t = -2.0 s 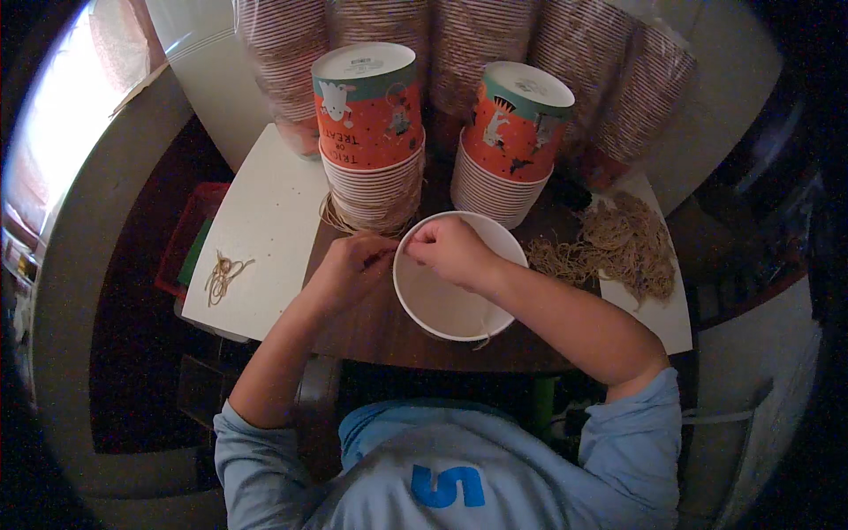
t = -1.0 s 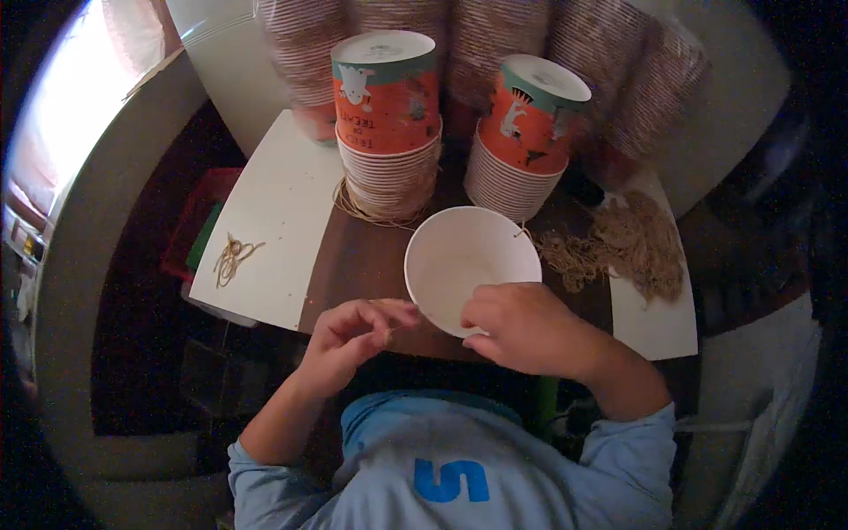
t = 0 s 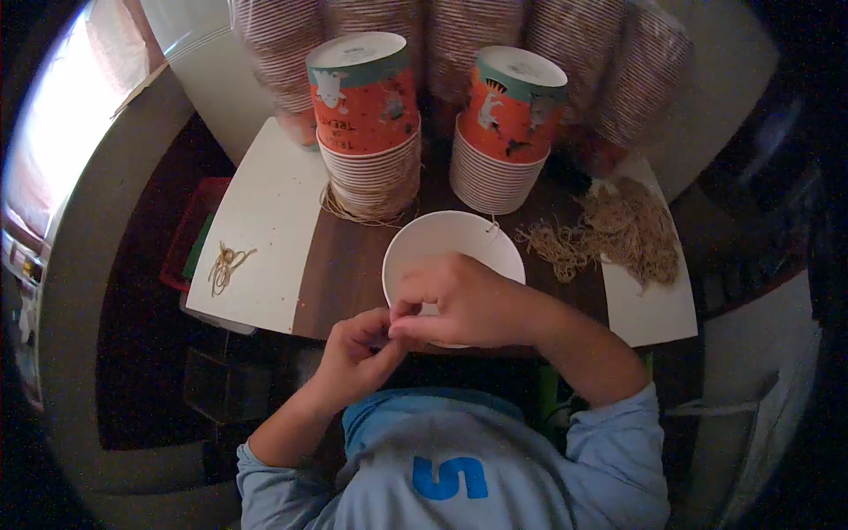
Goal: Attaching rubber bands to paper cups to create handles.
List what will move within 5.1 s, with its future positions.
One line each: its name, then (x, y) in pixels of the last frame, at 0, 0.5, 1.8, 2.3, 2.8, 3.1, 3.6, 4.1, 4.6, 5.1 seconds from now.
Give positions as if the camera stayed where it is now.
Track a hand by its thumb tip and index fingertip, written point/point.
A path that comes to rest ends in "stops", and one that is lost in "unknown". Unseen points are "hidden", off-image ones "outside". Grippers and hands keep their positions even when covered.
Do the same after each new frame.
orange Halloween paper bucket: (453, 269) (451, 270) (433, 279) (434, 279) (435, 281) (434, 280) (435, 278) (423, 277) (384, 275) (369, 281)
tan twine piece: (392, 331) (399, 319) (411, 352) (414, 353) (422, 356) (421, 354) (419, 352) (406, 346) (395, 347) (392, 353)
left hand: (408, 335)/(413, 324) (398, 330)/(409, 321) (405, 365)/(403, 357) (406, 363)/(404, 356) (413, 361)/(410, 354) unknown
right hand: (403, 331)/(408, 318) (426, 330)/(430, 321) (432, 362)/(428, 345) (438, 359)/(427, 337) (447, 371)/(447, 371) (466, 390)/(467, 378) (443, 377)/(445, 361) (429, 357)/(426, 346) (416, 354)/(402, 351) (416, 346)/(401, 342)

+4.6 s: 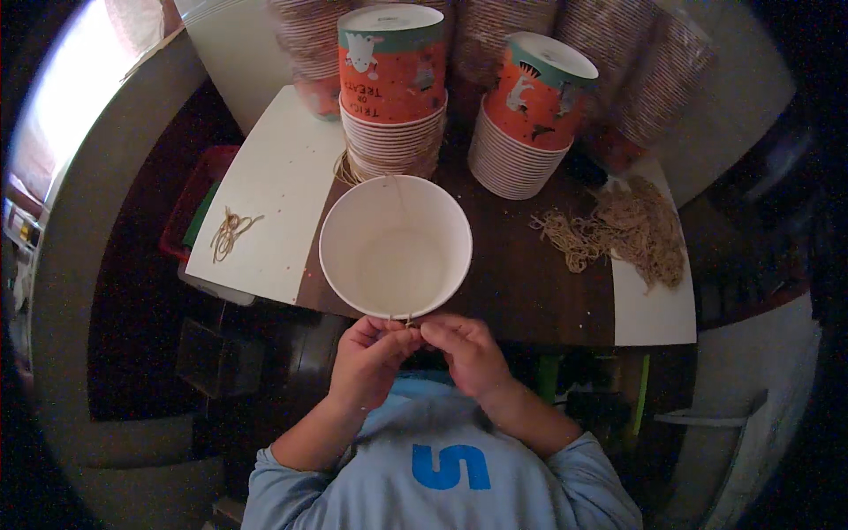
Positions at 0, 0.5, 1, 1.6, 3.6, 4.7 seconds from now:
orange Halloween paper bucket: (396, 248) (381, 253) (380, 252) (380, 251) (398, 236) outside
tan twine piece: (403, 322) (399, 328) (402, 325) (404, 323) (379, 311) hidden
left hand: (402, 334)/(396, 328) (397, 337)/(389, 333) (402, 336)/(396, 322) (401, 335)/(397, 327) (349, 349)/(355, 353) (348, 58)/outside
right hand: (424, 331)/(409, 328) (424, 323)/(409, 317) (420, 325)/(405, 320) (425, 322)/(410, 319) (422, 324)/(421, 305) (417, 25)/outside

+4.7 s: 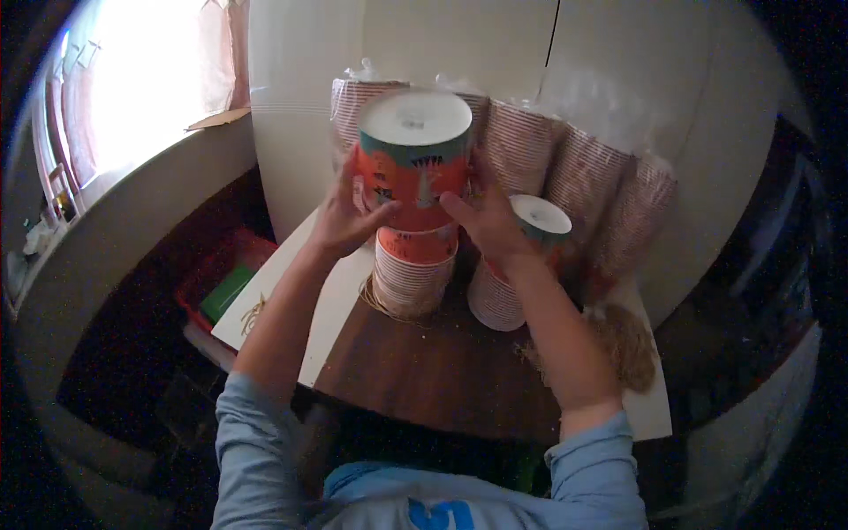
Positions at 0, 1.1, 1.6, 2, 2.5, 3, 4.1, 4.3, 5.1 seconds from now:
orange Halloween paper bucket: (413, 162) (418, 215) stops
orange Halloween paper bucket: (535, 232) (535, 232) (535, 232) (535, 232) (535, 232) (535, 232) (533, 214) (581, 150) (442, 373)
left hand: (397, 207)/(357, 143) (307, 309)/(359, 297) (236, 345)/(266, 320) (242, 341)/(275, 321) (249, 342)/(283, 323) (324, 361)/(320, 343) (520, 289)/(491, 247) (492, 301)/(470, 263) (398, 348)/(409, 333)
right hand: (447, 195)/(467, 148) (377, 370)/(387, 324) (314, 454)/(306, 423) (327, 463)/(317, 446) (322, 451)/(316, 430) (359, 437)/(337, 415) (546, 198)/(554, 189) (634, 161)/(638, 154) (553, 358)/(556, 360)

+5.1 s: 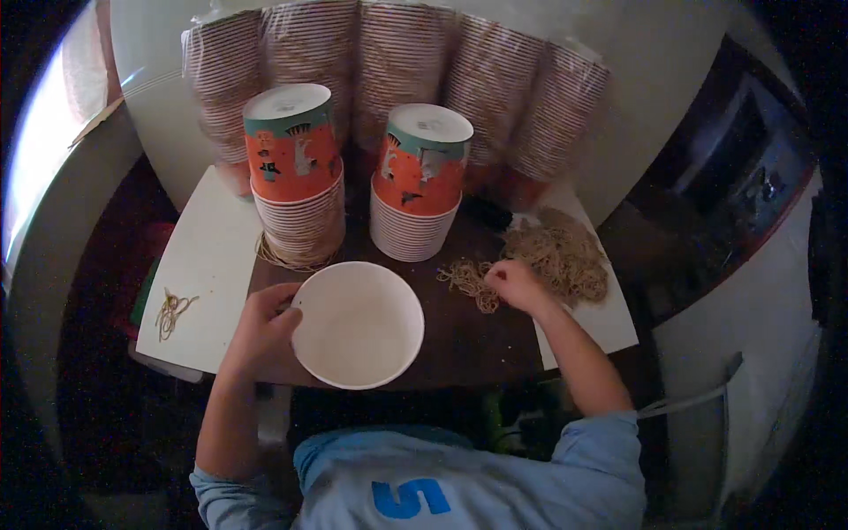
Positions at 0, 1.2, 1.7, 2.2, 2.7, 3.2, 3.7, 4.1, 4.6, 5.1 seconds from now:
orange Halloween paper bucket: (358, 325) (384, 323) (384, 323) (384, 323) (384, 323) (384, 323) (381, 321) (382, 322) (381, 321) (377, 307)
tan twine piece: hidden (433, 254) (415, 271) (363, 312) (365, 358) (361, 323) (429, 284) (423, 278) (410, 278) (316, 331)
left hand: (298, 312)/(309, 288) (417, 262)/(414, 242) (405, 273)/(401, 269) (330, 306)/(349, 305) (353, 357)/(359, 354) (330, 336)/(326, 327) (314, 299)/(317, 292) (314, 301)/(319, 289) (317, 300)/(323, 289) (291, 334)/(301, 342)
right hand: (487, 278)/(491, 279) (453, 254)/(454, 253) (421, 276)/(422, 268) (382, 316)/(374, 304) (386, 361)/(375, 351) (365, 331)/(371, 323) (345, 295)/(350, 295) (341, 294)/(347, 294) (335, 293)/(338, 294) (384, 335)/(382, 314)

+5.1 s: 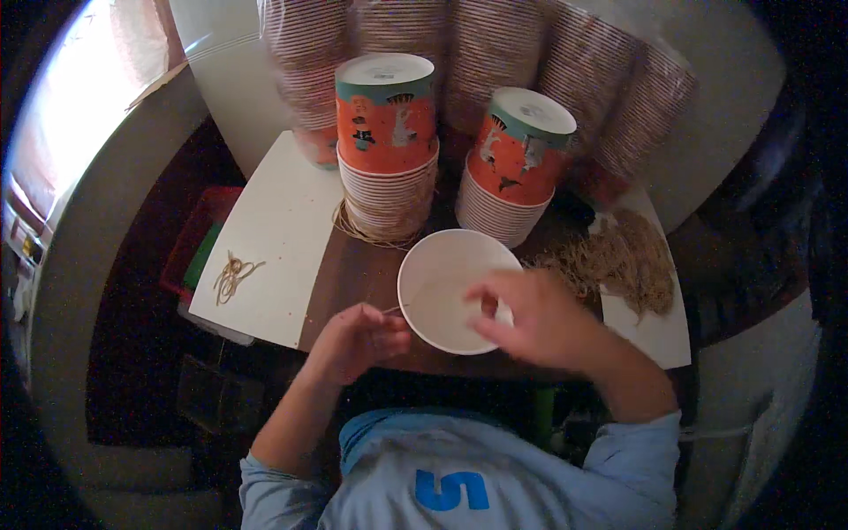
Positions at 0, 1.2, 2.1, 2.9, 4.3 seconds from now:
orange Halloween paper bucket: (461, 291) (458, 270) (428, 264) (408, 270) (408, 270)
tan twine piece: (395, 309) (441, 331) (419, 329) (423, 339) (426, 341)
left hand: (368, 309)/(377, 319) (424, 366)/(435, 333) (412, 341)/(412, 342) (415, 349)/(414, 343) (407, 350)/(412, 346)
right hand: (476, 322)/(476, 300) (438, 363)/(442, 356) (427, 338)/(426, 328) (438, 336)/(425, 335) (442, 328)/(448, 321)

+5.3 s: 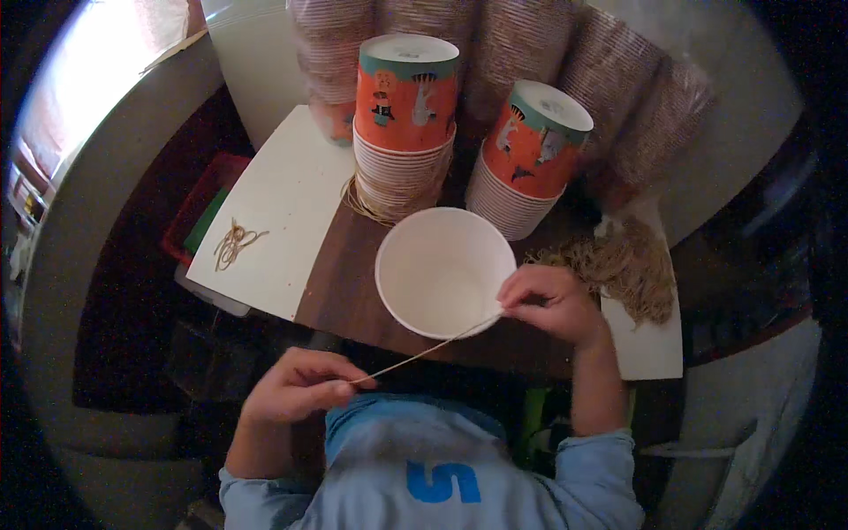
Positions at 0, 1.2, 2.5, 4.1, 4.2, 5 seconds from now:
orange Halloween paper bucket: (445, 273) (478, 275) (481, 269) (485, 286) (487, 290) (494, 296)
tan twine piece: (431, 350) (454, 361) (539, 308) (423, 286) (423, 306) (444, 338)
left hand: (350, 390)/(366, 381) (408, 373)/(418, 381) (429, 349)/(433, 342) (413, 287)/(417, 285) (404, 308)/(409, 308) (440, 350)/(446, 339)
right hand: (510, 310)/(512, 300) (500, 359)/(500, 339) (450, 349)/(451, 339) (437, 289)/(441, 281) (445, 319)/(447, 295) (455, 348)/(460, 331)

